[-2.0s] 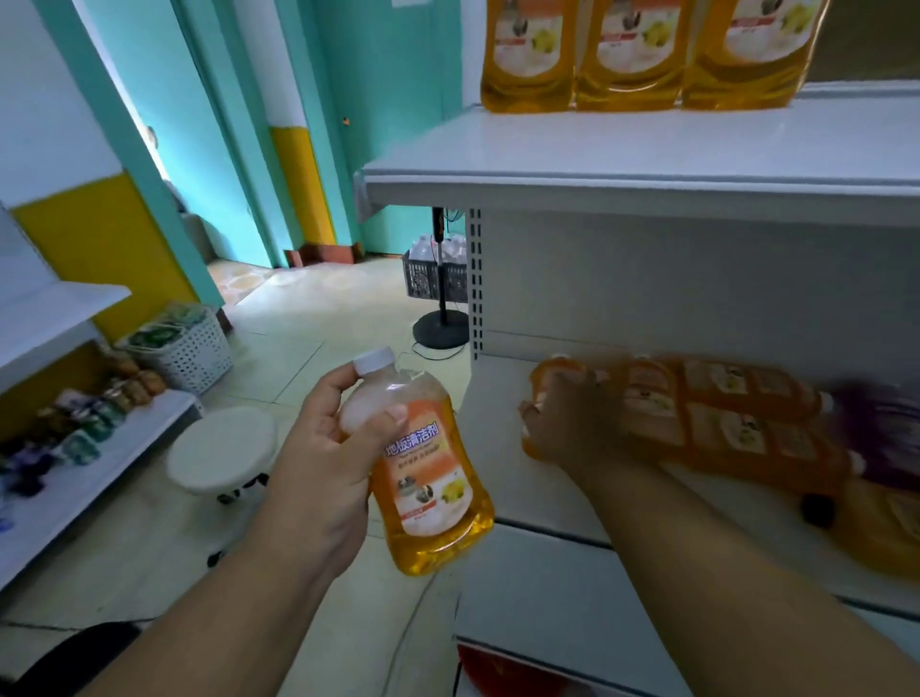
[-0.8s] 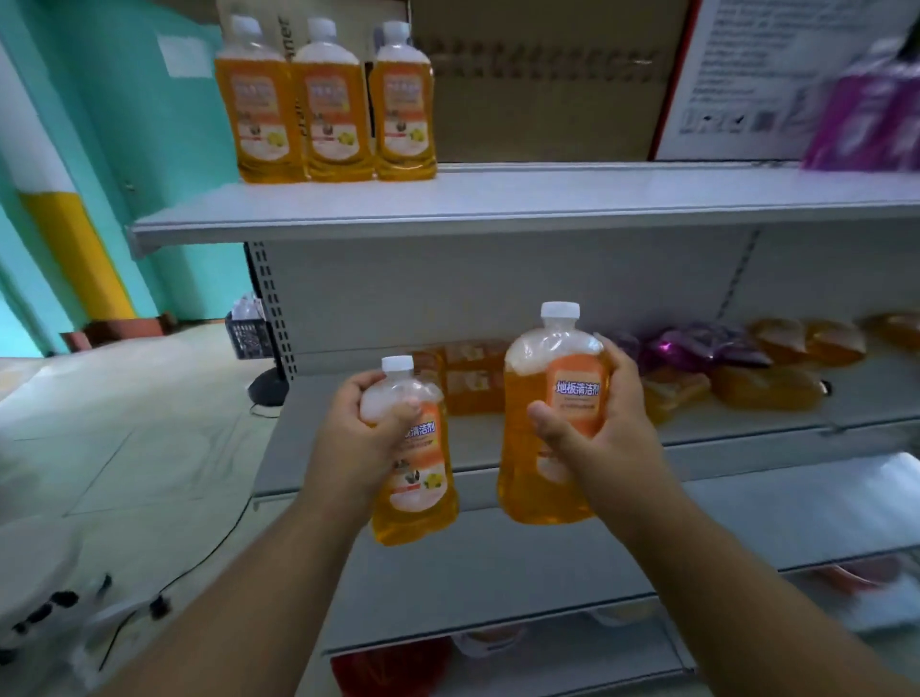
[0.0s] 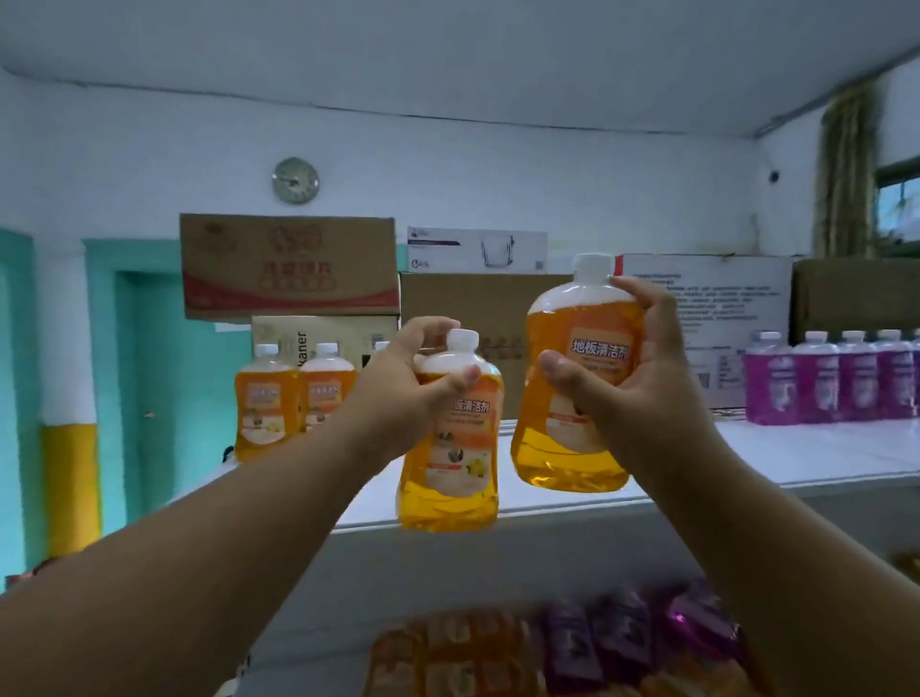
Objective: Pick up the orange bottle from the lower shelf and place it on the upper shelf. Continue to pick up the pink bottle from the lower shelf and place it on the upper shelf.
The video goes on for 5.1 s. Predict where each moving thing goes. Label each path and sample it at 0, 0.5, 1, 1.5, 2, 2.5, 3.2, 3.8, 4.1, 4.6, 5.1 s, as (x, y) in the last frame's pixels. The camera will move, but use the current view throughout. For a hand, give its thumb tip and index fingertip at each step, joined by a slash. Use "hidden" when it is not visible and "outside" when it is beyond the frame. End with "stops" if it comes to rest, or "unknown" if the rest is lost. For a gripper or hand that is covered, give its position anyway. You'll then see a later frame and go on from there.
orange bottle with white cap: (451, 435) (460, 411) (455, 403) (444, 403) stops
orange bottle with white cap: (579, 381) (530, 395) (526, 406) (525, 406) (501, 396) (497, 395) stops
pink bottle with white cap: (571, 647) (571, 647) (571, 647) (571, 647) (571, 647) (571, 647) (571, 647) (571, 647) (571, 647) (564, 603) (578, 666)
left hand: (473, 364)/(460, 324) (475, 375)/(465, 332) (469, 391)/(468, 332) (456, 389)/(454, 333) (490, 443)/(480, 416) (489, 466)/(474, 459) (488, 527)/(489, 508) outside (584, 632)/(554, 616) (605, 617)/(569, 612) (633, 670)/(572, 646)
right hand: (549, 361)/(609, 275) (501, 389)/(540, 326) (500, 406)/(522, 323) (507, 411)/(519, 334) (485, 398)/(499, 332) (484, 396)/(496, 334) (476, 410)/(497, 352) (599, 649)/(614, 604) (640, 618)/(644, 577) (650, 611)/(646, 586) (593, 638)/(631, 604)

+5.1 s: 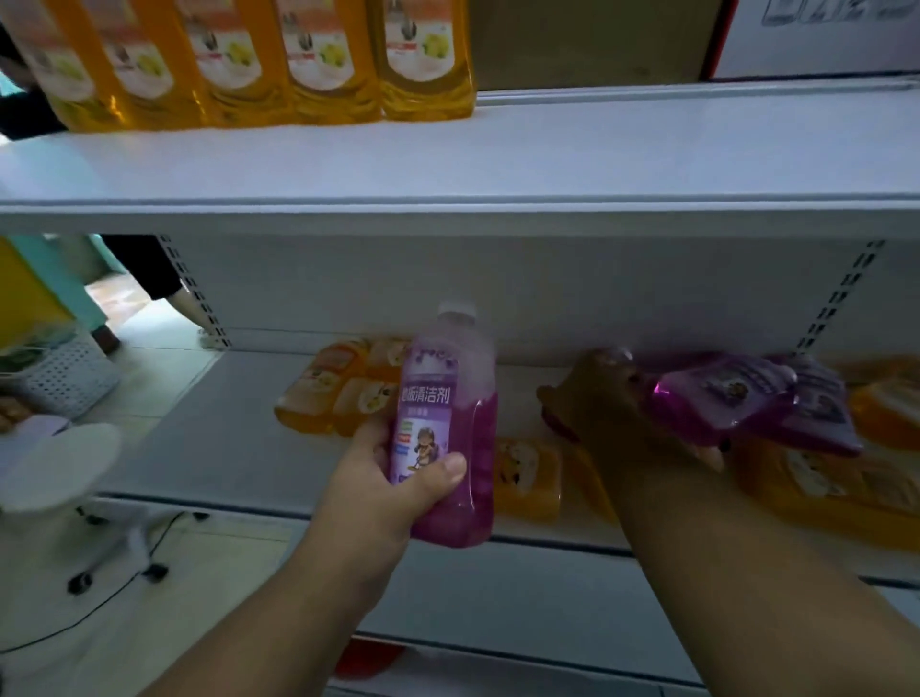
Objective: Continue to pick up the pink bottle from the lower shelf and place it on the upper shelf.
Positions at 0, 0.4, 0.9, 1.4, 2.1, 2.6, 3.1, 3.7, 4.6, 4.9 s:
pink bottle with white cap: (446, 431) (408, 448) (330, 588) hidden hidden hidden outside outside outside outside
pink bottle with white cap: (582, 398) (524, 372) (614, 589) hidden hidden hidden outside outside outside outside
left hand: (463, 467)/(434, 412) (405, 508)/(405, 432) outside/(356, 552) unknown
right hand: (544, 395)/(614, 369) (527, 347)/(515, 351) (676, 566)/(568, 498) unknown

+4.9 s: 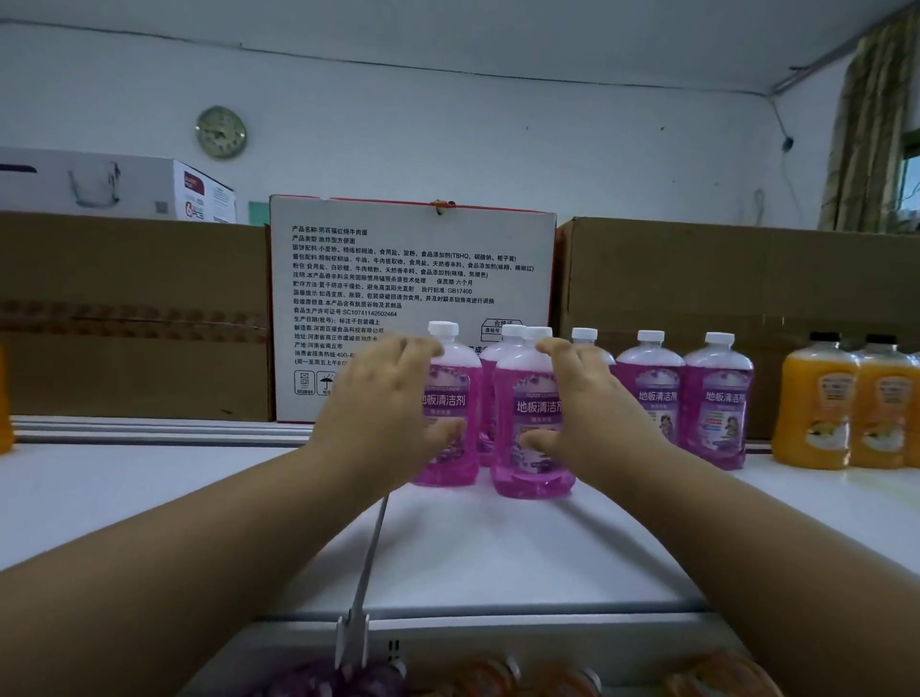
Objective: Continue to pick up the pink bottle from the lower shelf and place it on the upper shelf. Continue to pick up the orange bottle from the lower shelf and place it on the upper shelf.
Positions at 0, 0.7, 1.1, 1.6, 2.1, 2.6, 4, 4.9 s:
orange bottle with white cap: (474, 680) (474, 680) (474, 680) (474, 680) (474, 680) outside hidden outside
orange bottle with white cap: (561, 683) (561, 683) (561, 683) (561, 683) (561, 683) outside hidden outside
left hand: (469, 420)/(439, 348) (504, 534)/(491, 510) (563, 682)/(542, 633) outside outside/(454, 691) outside unknown
right hand: (519, 438)/(537, 342) (511, 434)/(540, 352) (594, 514)/(635, 402) outside outside outside unknown

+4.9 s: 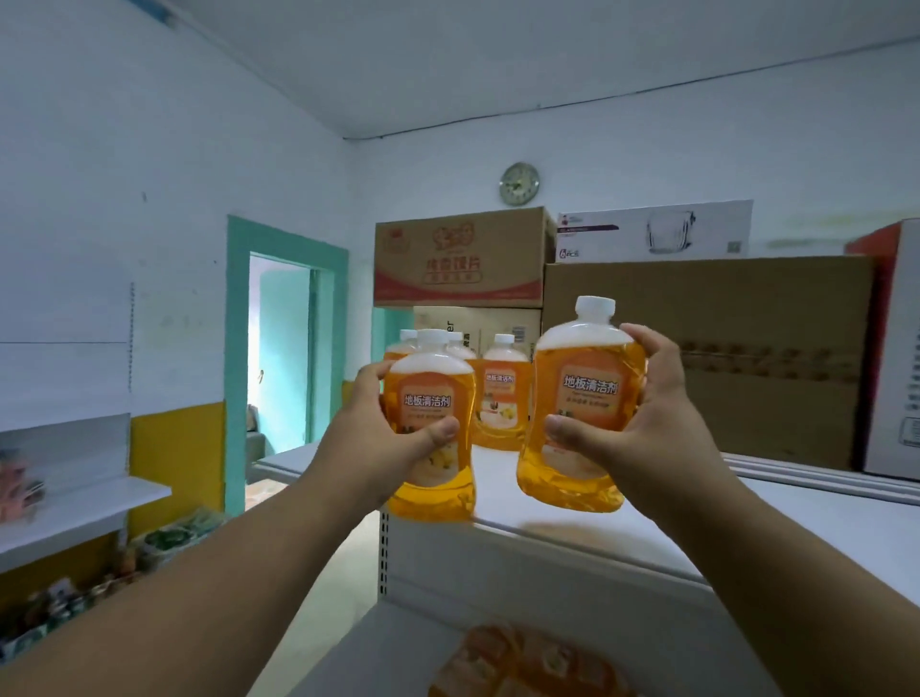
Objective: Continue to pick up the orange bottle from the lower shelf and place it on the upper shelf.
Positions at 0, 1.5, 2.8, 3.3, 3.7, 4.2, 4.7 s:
orange bottle with white cap: (430, 428) (384, 384) (379, 405) stops
orange bottle with white cap: (581, 410) (437, 396) stops
left hand: (454, 418)/(401, 360) (405, 390)/(398, 335) (387, 568)/(397, 557) outside outside outside outside
right hand: (553, 429)/(617, 320) (420, 412)/(446, 337) (377, 451)/(416, 385) outside/(541, 657) outside outside outside

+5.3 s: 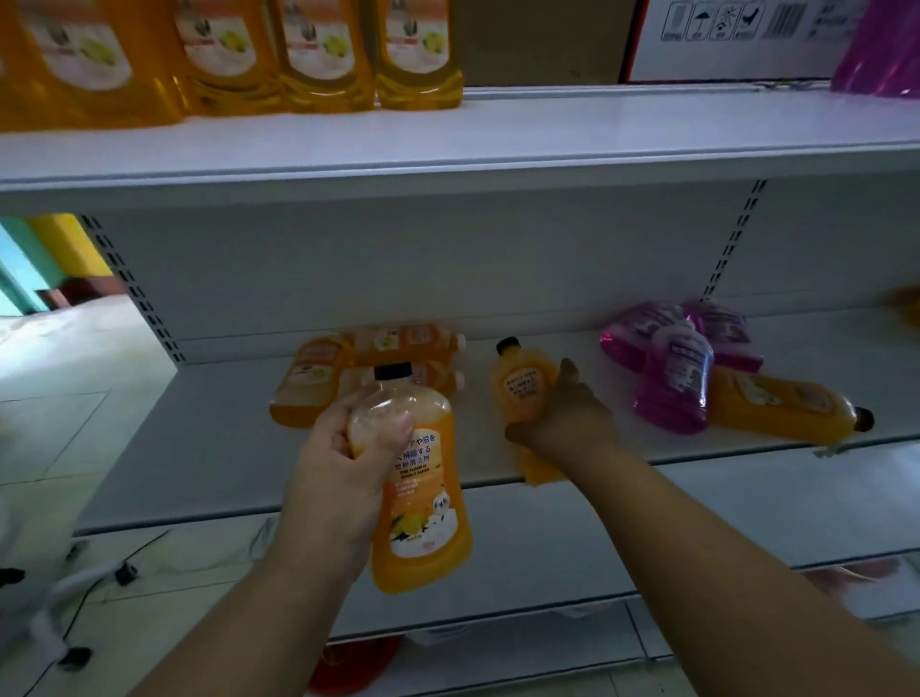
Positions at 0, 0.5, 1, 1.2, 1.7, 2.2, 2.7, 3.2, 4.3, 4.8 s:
orange bottle with black cap: (410, 481) (369, 521) (521, 514) (704, 478) outside outside outside outside outside outside
orange bottle with black cap: (529, 410) (553, 435) hidden hidden hidden hidden hidden outside outside outside
left hand: (417, 417)/(386, 391) (375, 435)/(357, 404) (517, 395)/(475, 349) (695, 320)/(614, 273) outside outside outside outside outside outside
right hand: (506, 432)/(567, 357) (509, 432)/(642, 318) (907, 317)/outside unknown

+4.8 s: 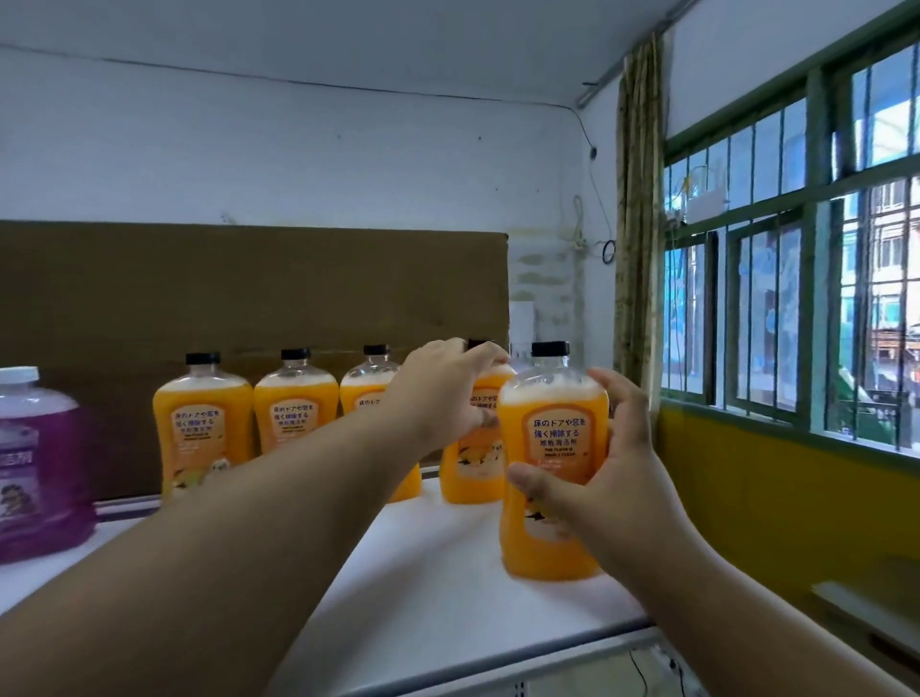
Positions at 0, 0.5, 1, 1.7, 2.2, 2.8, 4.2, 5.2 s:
orange bottle with black cap: (477, 428) (456, 420) (459, 418) (459, 418) (459, 418) (459, 418) (459, 418) hidden
orange bottle with black cap: (552, 464) (551, 462) (543, 461) (286, 459) (208, 459) (184, 457) (182, 502) (182, 502)
left hand: (499, 409)/(503, 351) (477, 403)/(471, 350) (472, 415)/(454, 354) (155, 609)/(159, 553) (157, 605)/(147, 557) (159, 601)/(151, 564) outside outside
right hand: (513, 477)/(595, 361) (516, 483)/(586, 358) (512, 491)/(565, 361) (237, 485)/(316, 366) (147, 482)/(243, 370) (134, 482)/(216, 367) outside outside

